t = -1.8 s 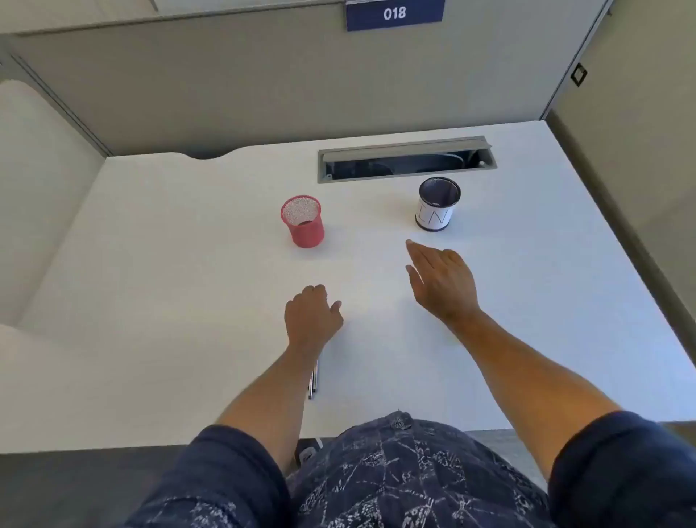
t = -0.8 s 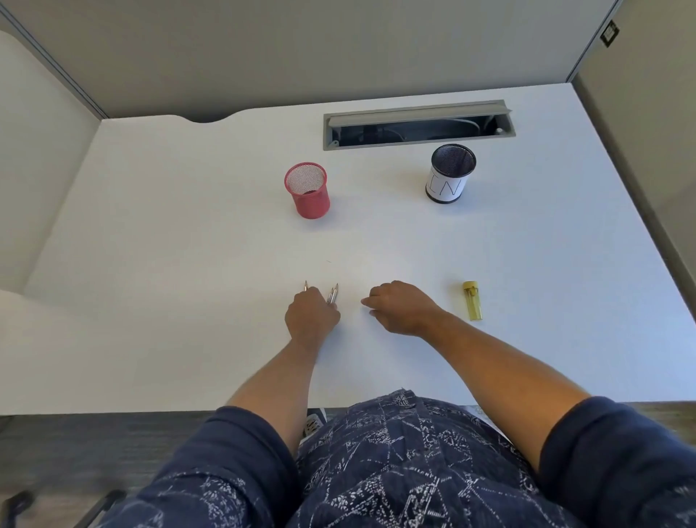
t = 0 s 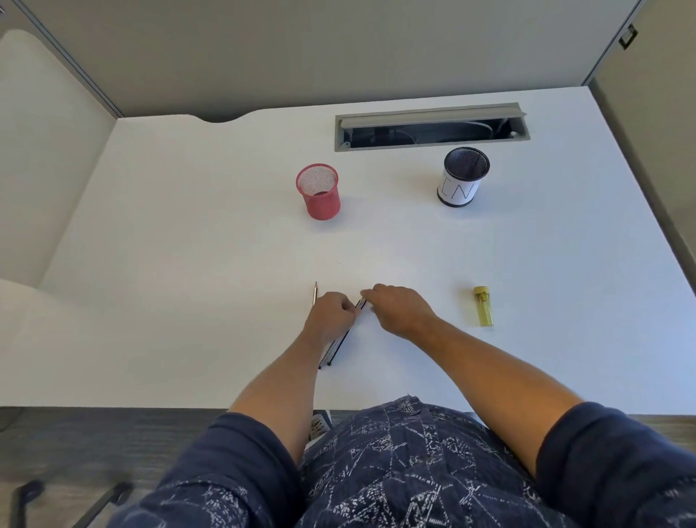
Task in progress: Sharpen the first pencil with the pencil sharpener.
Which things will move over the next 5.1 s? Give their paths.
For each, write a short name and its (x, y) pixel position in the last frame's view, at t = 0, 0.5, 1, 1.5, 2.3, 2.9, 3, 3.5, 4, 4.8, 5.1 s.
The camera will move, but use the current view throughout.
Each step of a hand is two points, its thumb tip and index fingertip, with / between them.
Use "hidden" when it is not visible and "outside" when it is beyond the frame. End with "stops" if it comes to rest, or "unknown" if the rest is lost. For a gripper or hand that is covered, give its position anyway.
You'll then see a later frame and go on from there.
black striped pencil: (347, 331) (356, 326) (365, 328) (368, 299) (348, 288) (352, 264) stops
black striped pencil: (338, 334) (339, 331) (332, 322) hidden hidden hidden hidden hidden (329, 319) stops
yellow pencil sharpener with flip lid: (483, 305) (483, 305) (483, 305) (483, 305) (472, 310) (402, 275) (402, 275) (399, 277) (396, 270) stops
left hand: (353, 313)/(347, 318) (363, 310)/(352, 320) (344, 305)/(337, 308) (377, 291)/(373, 303) (355, 287)/(355, 297) (384, 258)/(373, 269) (390, 258)/(381, 265) (396, 262)/(385, 269) (384, 263)/(383, 271) (388, 265)/(379, 268) (390, 272)/(379, 272)
right hand: (380, 304)/(368, 294) (389, 296)/(386, 301) (397, 301)/(396, 304) (403, 284)/(403, 287) (473, 298)/(485, 283) (387, 276)/(392, 272) (385, 277)/(388, 274) (384, 284)/(390, 274) (383, 274)/(387, 272) (387, 283)/(392, 273) (386, 287)/(391, 275)

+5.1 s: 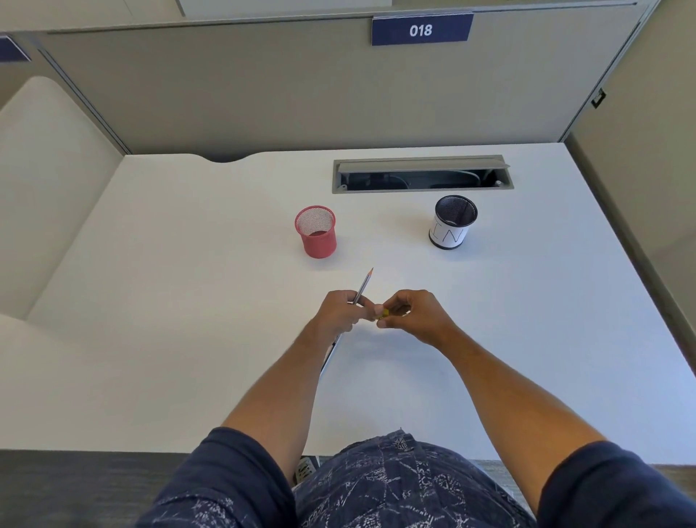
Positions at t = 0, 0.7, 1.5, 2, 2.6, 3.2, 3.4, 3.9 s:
black striped pencil: (352, 307) (352, 307) (349, 305) (350, 302) (368, 316) (429, 295) (423, 297) (415, 295)
yellow pencil sharpener with flip lid: (393, 312) (393, 314) (396, 301) (389, 302) (380, 304) (354, 307) stops
left hand: (384, 314)/(374, 313) (382, 312)/(372, 315) (373, 294)/(362, 290) (391, 308)/(380, 308) (386, 306)/(387, 313) (359, 312)/(352, 313) stops
right hand: (380, 328)/(385, 316) (379, 328)/(384, 316) (385, 308)/(395, 301) (384, 298)/(395, 295) (391, 302)/(386, 309) (405, 281)/(405, 284) (391, 291)/(389, 287) (381, 301)/(380, 292)

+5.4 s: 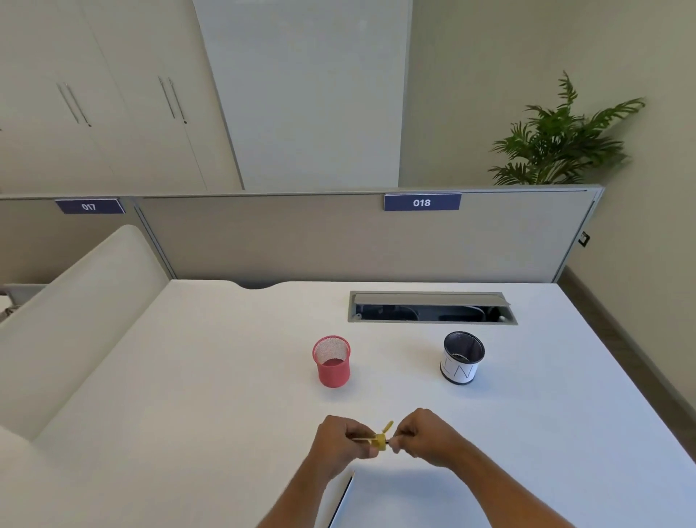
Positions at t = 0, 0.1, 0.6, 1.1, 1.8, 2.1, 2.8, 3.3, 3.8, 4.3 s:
black striped pencil: (419, 444) (421, 446) (420, 441) (416, 432) (425, 430) (423, 436) (418, 421) (417, 421) (421, 436) (423, 438)
yellow pencil sharpener with flip lid: (370, 441) (372, 444) (370, 436) (366, 434) (375, 430) (375, 431) (367, 425) (364, 427) (373, 435) (373, 426)
left hand: (377, 460)/(375, 443) (379, 466)/(376, 447) (381, 444)/(375, 442) (367, 422)/(363, 445) (381, 428)/(378, 439) (386, 443)/(384, 431) (373, 414)/(367, 436) (373, 413)/(370, 435) (379, 436)/(379, 433) (385, 437)/(382, 423)
right hand: (393, 444)/(398, 453) (394, 448)/(399, 460) (397, 449)/(395, 446) (390, 439)/(391, 434) (397, 430)/(407, 434) (396, 432)/(401, 446) (392, 423)/(391, 419) (394, 420)/(400, 428) (396, 434)/(401, 450) (397, 434)/(401, 444)

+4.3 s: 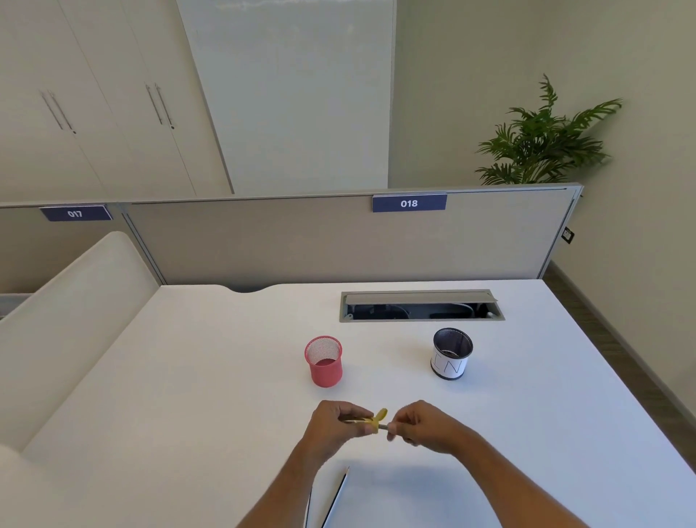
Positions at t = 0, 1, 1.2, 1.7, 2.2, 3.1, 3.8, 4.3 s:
black striped pencil: (413, 432) (415, 418) (414, 419) (409, 408) (417, 424) (416, 417) (415, 422) (409, 422)
left hand: (376, 433)/(374, 420) (375, 418)/(371, 407) (373, 419)/(369, 405) (363, 394)/(364, 417) (372, 428)/(374, 420) (368, 408)/(369, 421) (371, 423)/(372, 412) (367, 426)/(364, 412)
right hand: (388, 429)/(392, 439) (391, 411)/(395, 427) (389, 414)/(391, 425) (389, 407)/(392, 410) (397, 420)/(398, 429) (394, 414)/(394, 420) (396, 415)/(396, 432) (389, 422)/(392, 423)

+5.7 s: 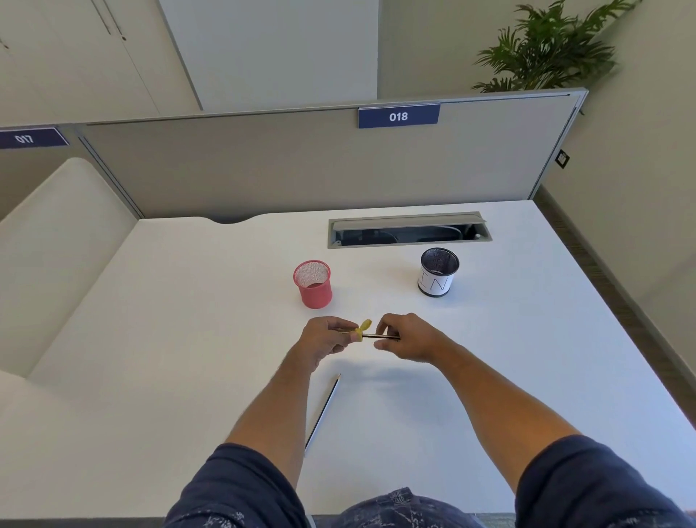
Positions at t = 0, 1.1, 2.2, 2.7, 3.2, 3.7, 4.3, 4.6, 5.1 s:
left hand: (358, 342)/(357, 333) (355, 348)/(353, 332) (354, 326)/(355, 336) (358, 350)/(358, 336) (359, 351)/(360, 339) (354, 337)/(359, 339) (356, 356)/(356, 341) (360, 358)/(359, 341) (356, 338)/(357, 349)
right hand: (379, 342)/(381, 338) (381, 334)/(382, 349) (382, 331)/(387, 333) (380, 340)/(387, 354) (383, 351)/(387, 345) (385, 338)/(387, 337) (386, 337)/(387, 349) (378, 346)/(385, 352) (386, 340)/(387, 334)

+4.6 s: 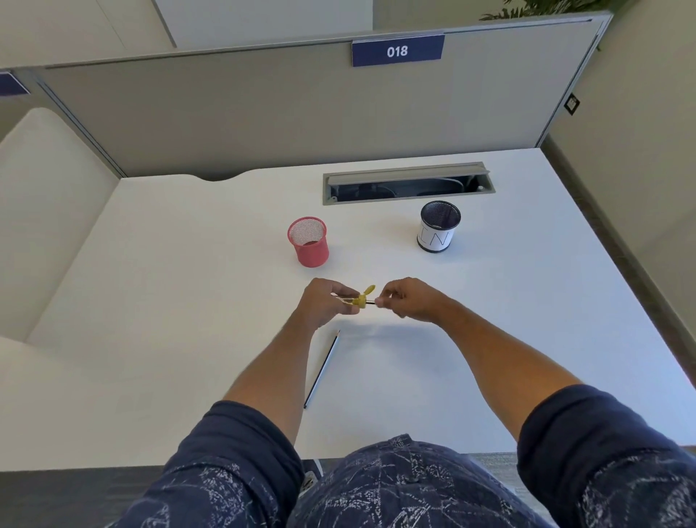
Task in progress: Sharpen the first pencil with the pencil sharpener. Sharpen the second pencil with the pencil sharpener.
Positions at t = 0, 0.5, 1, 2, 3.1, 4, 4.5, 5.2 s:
black striped pencil: (399, 305) (399, 293) (400, 293) (398, 293) (401, 303) (454, 324) (455, 335) (452, 329)
yellow pencil sharpener with flip lid: (352, 300) (353, 299) (353, 298) (354, 295) (353, 295) (342, 295) (342, 298) (336, 287)
left hand: (358, 315)/(357, 298) (354, 295)/(355, 306) (356, 302)/(356, 300) (358, 294)/(357, 295) (357, 311)/(358, 292) (351, 300)/(348, 291) (346, 306)/(343, 296) (345, 292)/(342, 283)
right hand: (377, 302)/(384, 308) (385, 297)/(385, 290) (382, 294)/(388, 300) (379, 295)/(379, 289) (375, 293)/(378, 307) (449, 310)/(456, 316) (450, 321)/(458, 325) (365, 352)/(347, 339)

